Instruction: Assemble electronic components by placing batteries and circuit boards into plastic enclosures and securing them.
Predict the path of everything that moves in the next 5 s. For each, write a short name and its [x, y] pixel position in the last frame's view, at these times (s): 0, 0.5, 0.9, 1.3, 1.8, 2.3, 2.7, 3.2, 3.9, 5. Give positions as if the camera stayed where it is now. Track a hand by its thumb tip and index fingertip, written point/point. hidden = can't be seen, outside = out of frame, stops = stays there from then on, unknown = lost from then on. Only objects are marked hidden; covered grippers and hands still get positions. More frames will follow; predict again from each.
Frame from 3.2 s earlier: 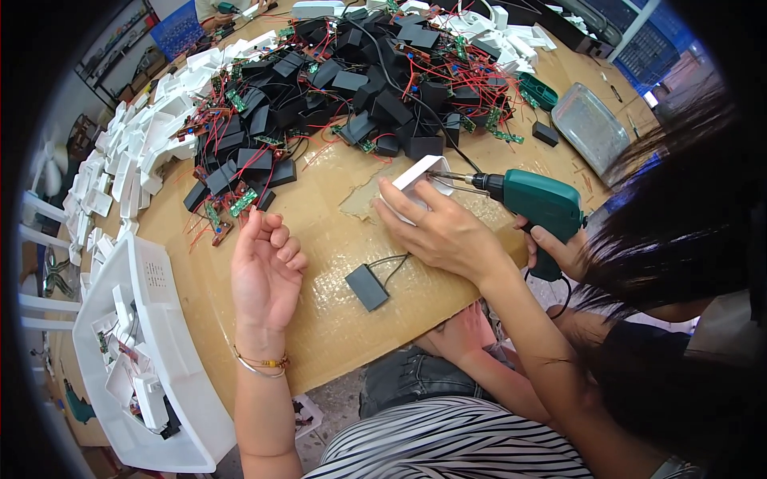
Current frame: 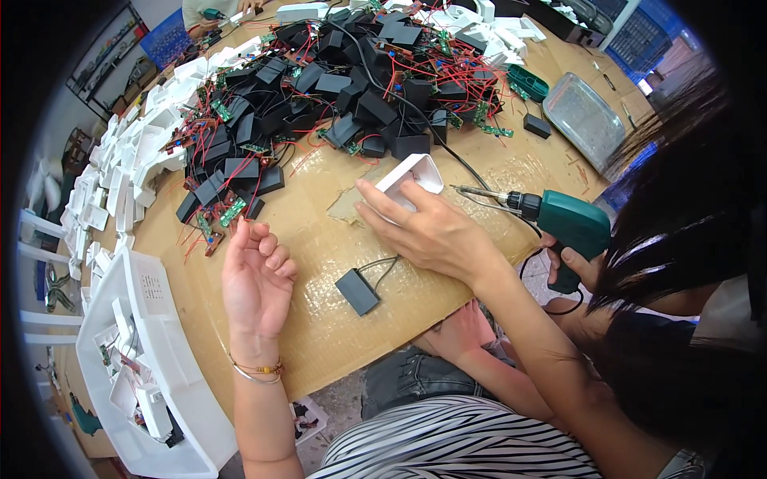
white plastic enclosure: [407, 182] [407, 182] [407, 182] [407, 182] [407, 182] [407, 182] [407, 182] [407, 182] [371, 216] [372, 208]
small green circuit board with wires: hidden [416, 237] [416, 237] [416, 237] [394, 228] [386, 231] [396, 230] [413, 227] hidden hidden
left hand: [239, 222]/[258, 229] [236, 219]/[257, 228] [318, 238]/[315, 233] [422, 269]/[407, 241] [390, 235]/[386, 213] [378, 231]/[373, 214] [429, 252]/[429, 221] [407, 239]/[402, 235] [386, 230]/[378, 226] [361, 219]/[353, 214]

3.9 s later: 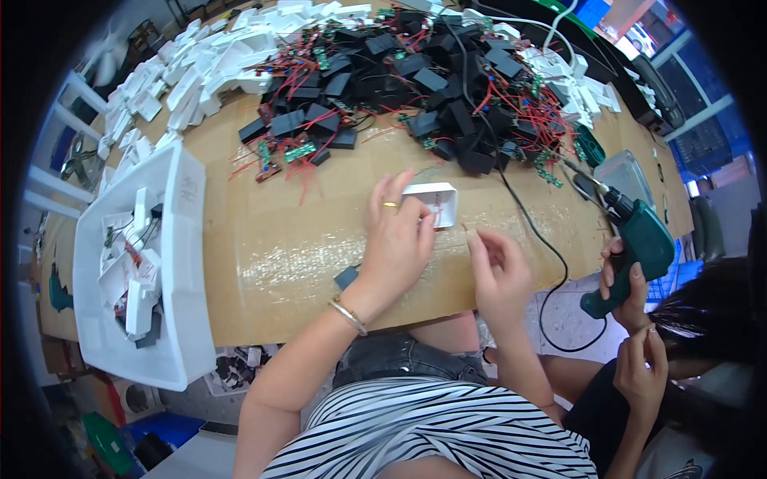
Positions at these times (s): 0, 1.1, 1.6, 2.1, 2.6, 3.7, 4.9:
green soldering gun: [645, 241] [645, 241] [645, 241] [645, 241] [645, 241] [596, 293] [536, 292]
left hand: [433, 222]/[427, 216] [418, 204]/[412, 197] [432, 216]/[428, 205] [427, 216]/[430, 210] [409, 214]/[409, 210] [442, 220]/[438, 210] [435, 213]/[431, 212]
right hand: [476, 249]/[482, 246] [433, 244]/[436, 214] [419, 248]/[428, 214] [453, 299]/[458, 282] [648, 416]/[652, 387] [581, 324]/[560, 270] [516, 332]/[505, 284]

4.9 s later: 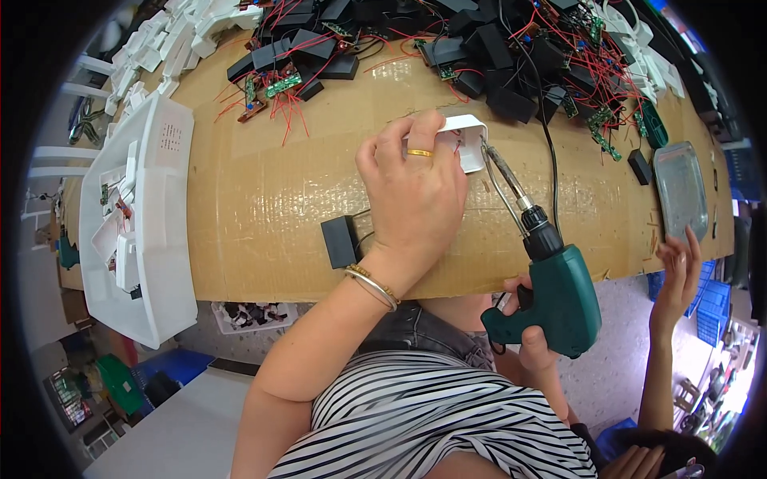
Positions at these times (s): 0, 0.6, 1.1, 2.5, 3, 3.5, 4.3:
green soldering gun: [563, 297] [559, 293] [559, 284] [552, 263] [553, 261] [553, 263] [561, 271]
right hand: [526, 339]/[527, 269] [522, 329]/[523, 267] [510, 324]/[528, 263] [520, 299]/[520, 259] [527, 294]/[524, 265] [515, 297]/[520, 265] [527, 306]/[529, 253]

